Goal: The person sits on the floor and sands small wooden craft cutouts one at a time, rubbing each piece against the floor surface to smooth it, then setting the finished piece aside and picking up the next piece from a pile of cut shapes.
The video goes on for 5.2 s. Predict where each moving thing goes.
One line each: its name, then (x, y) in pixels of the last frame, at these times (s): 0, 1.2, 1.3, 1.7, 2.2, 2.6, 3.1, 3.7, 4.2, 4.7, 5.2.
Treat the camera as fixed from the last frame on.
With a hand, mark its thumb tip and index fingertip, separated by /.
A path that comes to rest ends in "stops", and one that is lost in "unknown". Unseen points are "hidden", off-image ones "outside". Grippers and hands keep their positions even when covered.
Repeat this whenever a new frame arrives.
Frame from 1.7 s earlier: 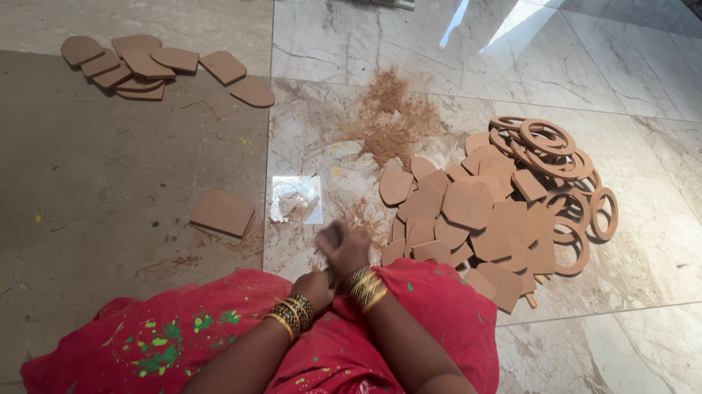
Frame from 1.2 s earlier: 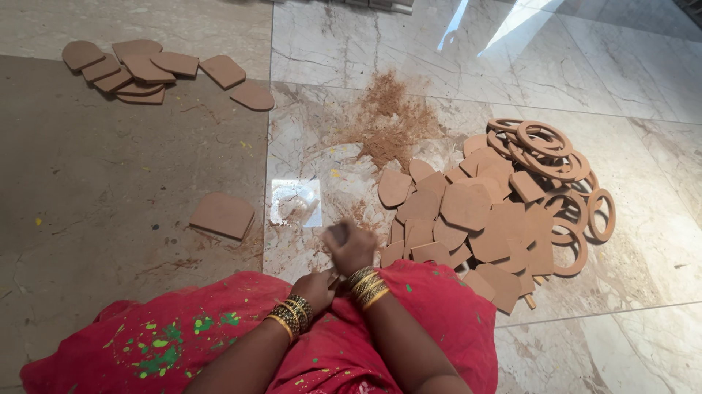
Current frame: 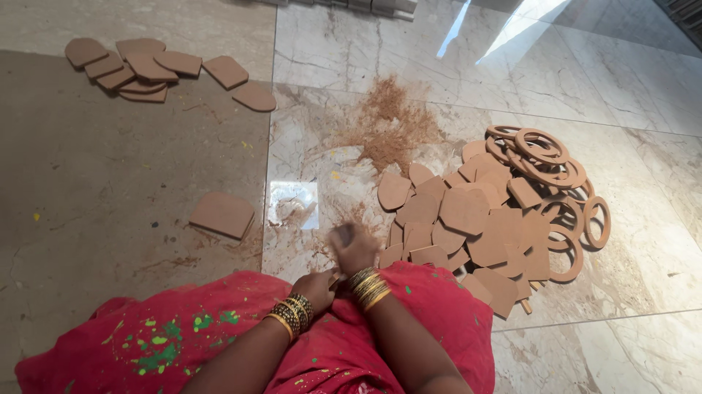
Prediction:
dark sandpaper block: (344, 234) (369, 234) (350, 251) (355, 231) (331, 240) (337, 237) (329, 244) (339, 237) (347, 234) (347, 234) (353, 232)
left hand: (333, 286)/(337, 270) (327, 291)/(329, 280) (328, 286)/(334, 277) (341, 296)/(345, 278) (327, 286)/(327, 282) (333, 281)/(333, 274) (330, 288)/(330, 284) (325, 288)/(326, 279) stops
right hand: (330, 235)/(346, 223) (349, 227)/(360, 227) (351, 225)/(357, 227) (343, 225)/(357, 222) (323, 241)/(337, 230) (322, 238)/(346, 228) (319, 244)/(338, 232) (325, 237)/(342, 232) (331, 234)/(346, 228) (334, 232)/(351, 228) (338, 228)/(357, 224)

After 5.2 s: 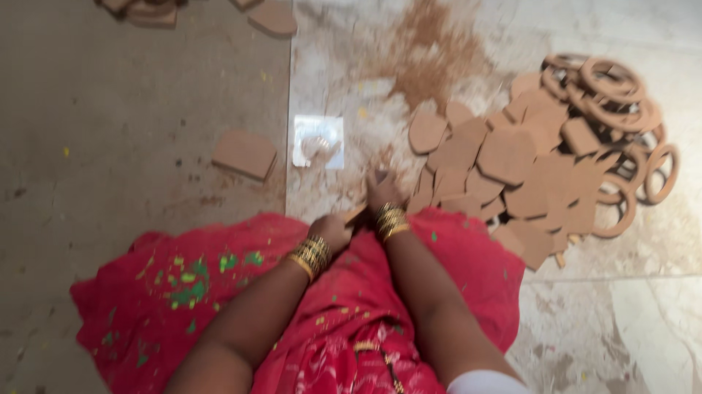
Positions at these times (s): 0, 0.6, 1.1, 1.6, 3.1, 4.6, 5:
dark sandpaper block: (380, 175) (375, 176) (379, 184) (343, 194) (344, 186) (351, 179) (337, 191)
arched wooden cutout: (355, 214) (355, 219) (352, 213) hidden hidden (347, 233) (348, 228)
right hand: (364, 171)/(384, 167) (360, 173)/(376, 169) (372, 160)/(379, 164) (330, 191)/(346, 174) (336, 186)/(352, 176) (338, 180)/(357, 172) (331, 192)/(346, 180)

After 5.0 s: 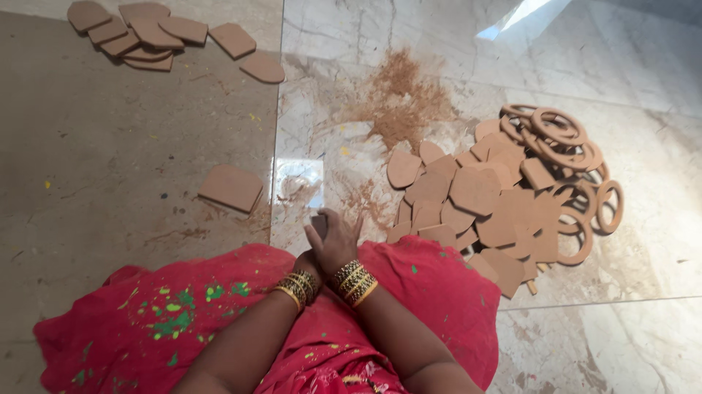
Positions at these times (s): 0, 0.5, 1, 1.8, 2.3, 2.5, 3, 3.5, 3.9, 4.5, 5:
dark sandpaper block: (319, 224) (322, 226) (362, 225) (351, 219) (358, 207) (353, 223) (438, 213) (346, 247) (352, 250) (356, 250) (355, 221)
arched wooden cutout: (330, 261) (331, 254) (333, 247) (327, 244) (330, 259) (322, 251) (441, 185) (482, 190) stops
arched wooden cutout: (230, 187) (230, 187) (230, 187) (230, 187) (230, 187) (230, 187) (230, 187) (230, 187) (234, 188) (249, 165) (288, 183)
left hand: (337, 259)/(332, 256) (337, 262)/(337, 257) (335, 244)/(329, 235) (324, 210)/(332, 213) (327, 220)/(344, 227) (313, 223)/(325, 217) (303, 224)/(306, 222) (299, 214)/(286, 206) (260, 211)/(211, 172) (265, 177)/(238, 173) (259, 179)/(299, 179)
right hand: (314, 226)/(328, 214) (316, 221)/(332, 210) (363, 199)/(356, 209) (344, 222)/(355, 195) (345, 217)/(355, 197) (337, 224)/(336, 218) (448, 193)/(449, 195) (342, 262)/(341, 234) (352, 264)/(349, 236) (355, 265)/(351, 237) (343, 228)/(352, 200)

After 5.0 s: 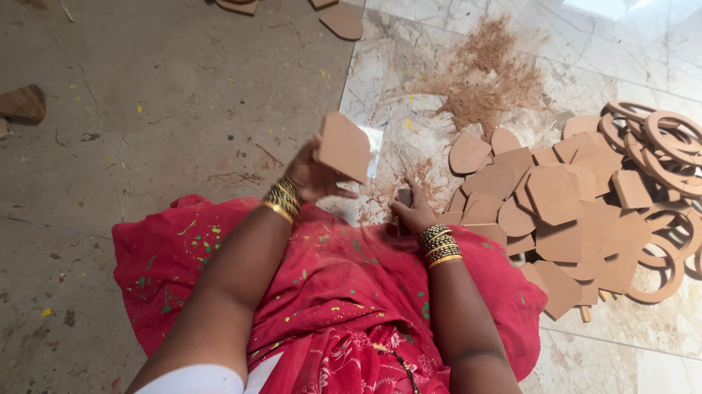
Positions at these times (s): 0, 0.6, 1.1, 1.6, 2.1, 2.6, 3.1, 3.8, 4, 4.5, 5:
dark sandpaper block: (404, 198) (429, 195) (383, 182) (389, 182) (401, 183) (406, 184) (412, 187) (377, 188) (404, 182) stops
arched wooden cutout: (343, 147) (377, 206) (367, 218) (369, 217) (377, 218) (377, 217) (381, 221) (367, 221) (378, 219) stops
left hand: (317, 137)/(356, 145) (372, 213)/(376, 194) (367, 226)/(376, 216) (362, 234)/(374, 218) (358, 230)/(376, 216) (360, 232)/(377, 216) (364, 233)/(384, 217) (372, 234)/(377, 225) (365, 231)/(382, 215) stops
right hand: (391, 203)/(405, 177) (413, 190)/(435, 181) (372, 185)/(394, 165) (380, 180)/(388, 172) (386, 178)/(397, 174) (395, 175)/(405, 177) (400, 175)/(413, 174) (371, 188)/(380, 176) (391, 176)/(397, 171) stops

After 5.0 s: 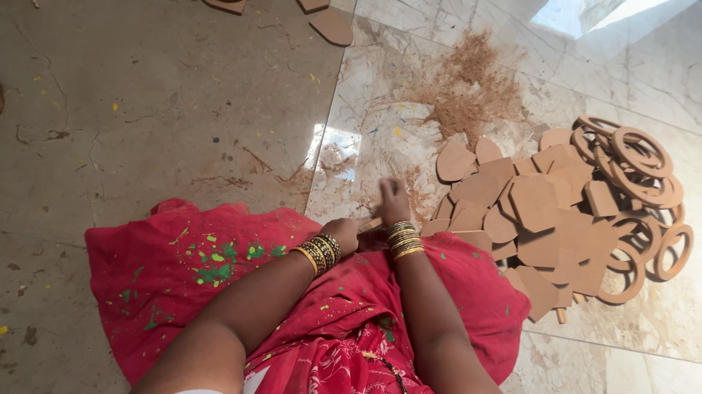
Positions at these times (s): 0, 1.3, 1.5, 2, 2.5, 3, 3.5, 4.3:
dark sandpaper block: (392, 187) (351, 202) (375, 184) (406, 189) (374, 200) (362, 202) (384, 198) (387, 191)
arched wooden cutout: (371, 228) (364, 231) (363, 232) (366, 224) (358, 235) (359, 231) stops
left hand: (356, 236)/(369, 224) (365, 236)/(367, 226) (358, 237)/(362, 231) (350, 234)/(361, 223) (348, 240)/(364, 228) (351, 232)/(350, 225) (356, 235)/(368, 225) (353, 236)/(363, 228)
right hand: (379, 179)/(383, 180) (338, 203)/(346, 190) (368, 182)/(374, 177) (396, 178)/(415, 167) (361, 197)/(375, 184) (355, 205)/(371, 190) (373, 197)/(380, 192) (371, 187)/(382, 183)

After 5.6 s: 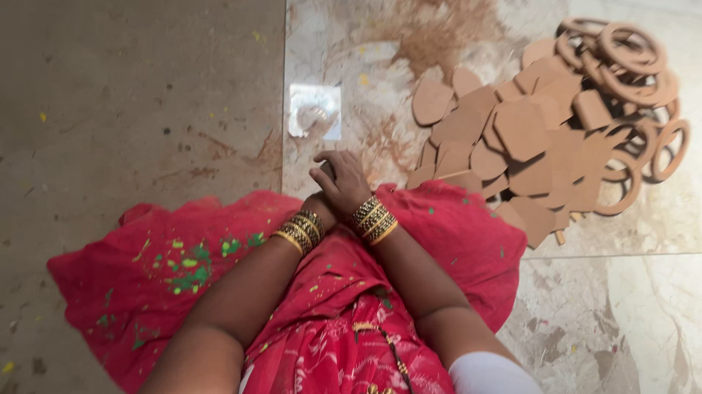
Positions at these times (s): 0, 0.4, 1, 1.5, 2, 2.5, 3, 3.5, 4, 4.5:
dark sandpaper block: (328, 171) (353, 151) (325, 175) (383, 149) (380, 152) (369, 147) (380, 145) (373, 152) (376, 148) (382, 143)
arched wooden cutout: hidden (347, 193) (354, 186) (359, 180) (362, 181) (362, 184) (367, 183) (363, 191) (365, 185) (366, 183)
left hand: (349, 206)/(351, 195) (349, 206)/(350, 194) (350, 206)/(349, 194) (346, 193)/(350, 184) (362, 200)/(361, 181) (366, 192)/(363, 184) (365, 193)/(365, 182) (366, 200)/(365, 188) (366, 199)/(366, 179) (365, 198)/(364, 186)
right hand: (321, 167)/(327, 156) (343, 151)/(348, 146) (315, 178)/(320, 163) (378, 131)/(375, 135) (360, 144)/(379, 129) (353, 143)/(363, 141) (366, 139)/(376, 142) (365, 144)/(372, 148) (366, 143)/(367, 144) (376, 139)/(372, 135)

